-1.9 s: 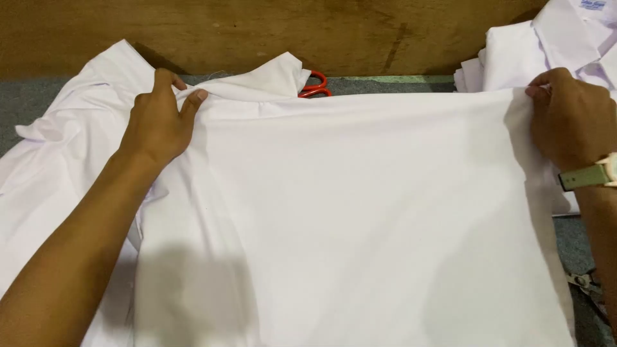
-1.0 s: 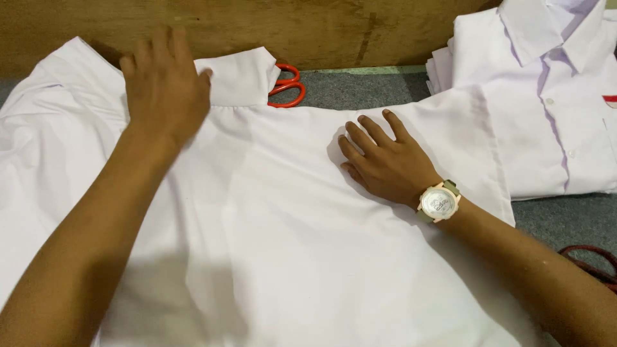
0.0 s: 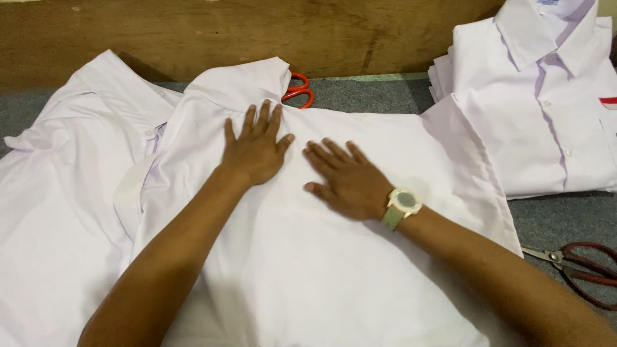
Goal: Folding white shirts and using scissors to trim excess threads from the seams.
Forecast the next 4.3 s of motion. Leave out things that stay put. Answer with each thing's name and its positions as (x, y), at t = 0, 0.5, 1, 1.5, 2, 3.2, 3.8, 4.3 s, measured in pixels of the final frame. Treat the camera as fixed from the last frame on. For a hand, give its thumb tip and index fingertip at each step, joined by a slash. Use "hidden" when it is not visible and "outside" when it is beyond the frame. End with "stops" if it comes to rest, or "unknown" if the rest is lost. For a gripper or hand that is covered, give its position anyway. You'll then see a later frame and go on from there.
white short-sleeved shirt: (318, 227) (320, 225) (320, 220) (321, 221) (313, 223) (317, 211) (305, 217) (291, 217)
left hand: (291, 132)/(278, 109) (254, 121)/(239, 101) (253, 124)/(238, 98) (322, 230)/(323, 191) (257, 231)/(245, 185) (145, 218)/(118, 174) (119, 183)/(120, 151) (120, 180)/(122, 150)
right hand: (305, 185)/(306, 152) (321, 170)/(314, 145) (339, 233)/(325, 195) (358, 239)/(358, 192) (386, 264)/(387, 206) (293, 221)/(281, 187) (178, 147)/(157, 139) (176, 138)/(160, 134)

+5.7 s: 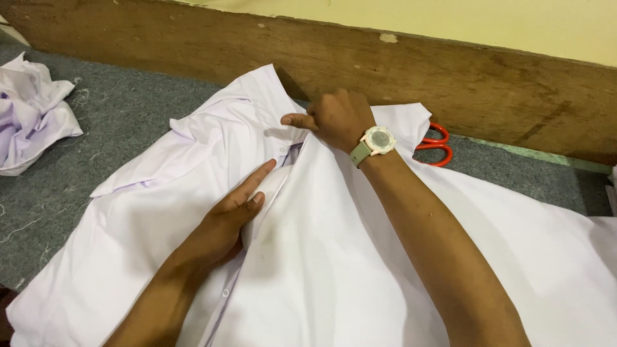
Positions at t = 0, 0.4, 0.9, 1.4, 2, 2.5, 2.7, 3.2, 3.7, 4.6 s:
white short-sleeved shirt: (395, 275) (398, 269) (400, 262) (402, 258) (403, 259) (408, 267) (409, 267) (416, 265) (416, 267) (413, 269)
left hand: (262, 190)/(274, 161) (264, 188)/(286, 170) (262, 194)/(274, 213) (256, 204)/(250, 195) (317, 135)/(329, 130) (315, 129)/(320, 127) (318, 135)/(322, 128) (315, 145)/(293, 156) (320, 122)/(326, 133) (339, 156)/(345, 149)
right hand: (287, 118)/(320, 132) (313, 82)/(341, 108) (342, 47)/(375, 75) (355, 23)/(378, 54) (312, 113)/(332, 120) (403, 101)/(420, 96) (443, 76)/(447, 66) (441, 61)/(431, 52) (441, 58)/(432, 46) (412, 78)/(419, 76)

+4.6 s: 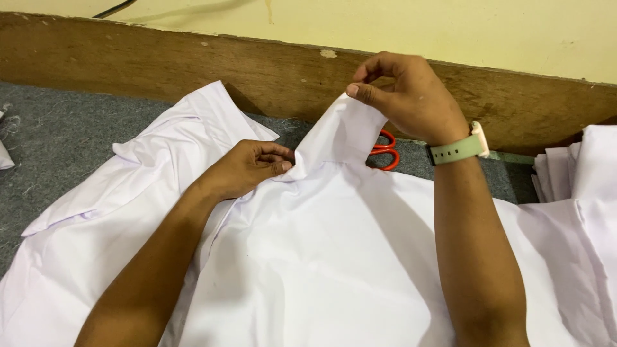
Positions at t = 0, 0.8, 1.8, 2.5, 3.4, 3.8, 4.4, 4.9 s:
white short-sleeved shirt: (366, 270) (368, 274) (371, 275) (377, 279) (374, 298) (373, 300) (391, 305) (383, 283)
left hand: (290, 167)/(296, 160) (284, 146)/(286, 160) (255, 129)/(255, 132) (218, 311)/(196, 305) (209, 303)/(217, 298) outside/(189, 287) outside/(349, 320) outside/(389, 326)
right hand: (347, 90)/(353, 88) (371, 70)/(369, 65) (309, 115)/(297, 95) (283, 134)/(291, 131) (223, 279)/(228, 284) (429, 89)/(440, 77) outside/(475, 334) outside

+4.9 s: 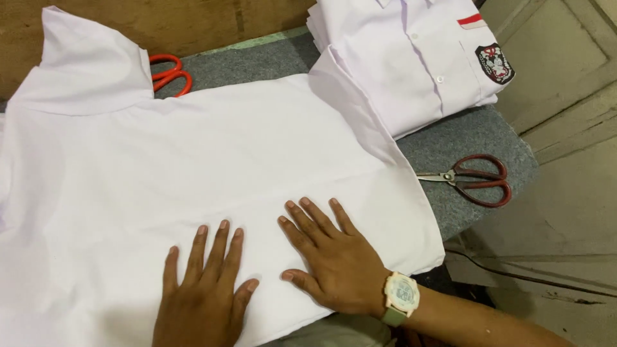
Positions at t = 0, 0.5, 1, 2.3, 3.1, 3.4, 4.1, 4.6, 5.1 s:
white short-sleeved shirt: (212, 202) (223, 210) (211, 201) (213, 206) (218, 203) (199, 206) (185, 206) (189, 205) (192, 206)
left hand: (250, 285)/(233, 233) (28, 151)/outside outside (187, 321)/(154, 270) outside (175, 339)/(168, 319) (354, 159)/(349, 149) (336, 115)/(339, 120) (302, 104)/(316, 101)
right hand: (285, 274)/(284, 218) (353, 129)/(346, 96) (314, 24)/(323, 12) (308, 234)/(296, 189) (402, 146)/(399, 134) (386, 210)/(389, 196) (359, 256)/(343, 233) (369, 242)/(373, 226) (401, 219)/(402, 226)

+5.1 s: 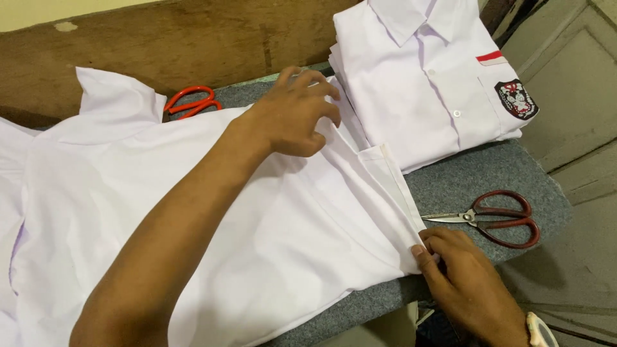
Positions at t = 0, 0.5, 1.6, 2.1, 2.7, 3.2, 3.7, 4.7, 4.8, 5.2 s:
white short-sleeved shirt: (212, 222) (214, 212) (268, 214) (252, 214) (220, 212) (247, 209) (201, 210) (219, 209) (219, 209) (219, 215)
left hand: (320, 131)/(334, 128) (335, 79)/(328, 70) outside unknown
right hand: (415, 249)/(416, 256) (427, 253)/(429, 252) (465, 238)/(467, 224) unknown

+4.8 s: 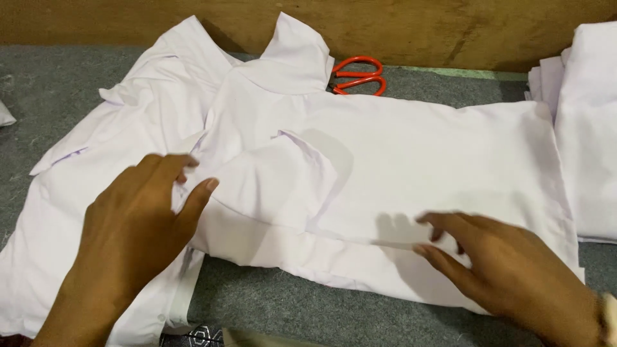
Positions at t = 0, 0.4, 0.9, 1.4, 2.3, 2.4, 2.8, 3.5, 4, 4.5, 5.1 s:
white short-sleeved shirt: (376, 193) (367, 195) (365, 195) (360, 187) (364, 189) (364, 187) (364, 188) (370, 188) stops
left hand: (211, 188)/(196, 168) (180, 223)/(175, 229) (162, 217)/(154, 239) (180, 220)/(169, 238) (233, 239)/(226, 221) (291, 268)/(297, 237) (304, 255)/(306, 202) (259, 134)/(245, 142) (274, 126)/(280, 128) (288, 117)/(285, 122) (285, 120)/(271, 114)
right hand: (422, 258)/(421, 227) (270, 138)/(287, 128) (281, 99)/(291, 100) (317, 241)/(338, 235) (447, 260)/(482, 264) (457, 259)/(495, 269) (477, 249)/(492, 231) (396, 294)/(393, 237) (324, 167)/(323, 155) (332, 162)/(333, 169) (327, 168)/(331, 169)

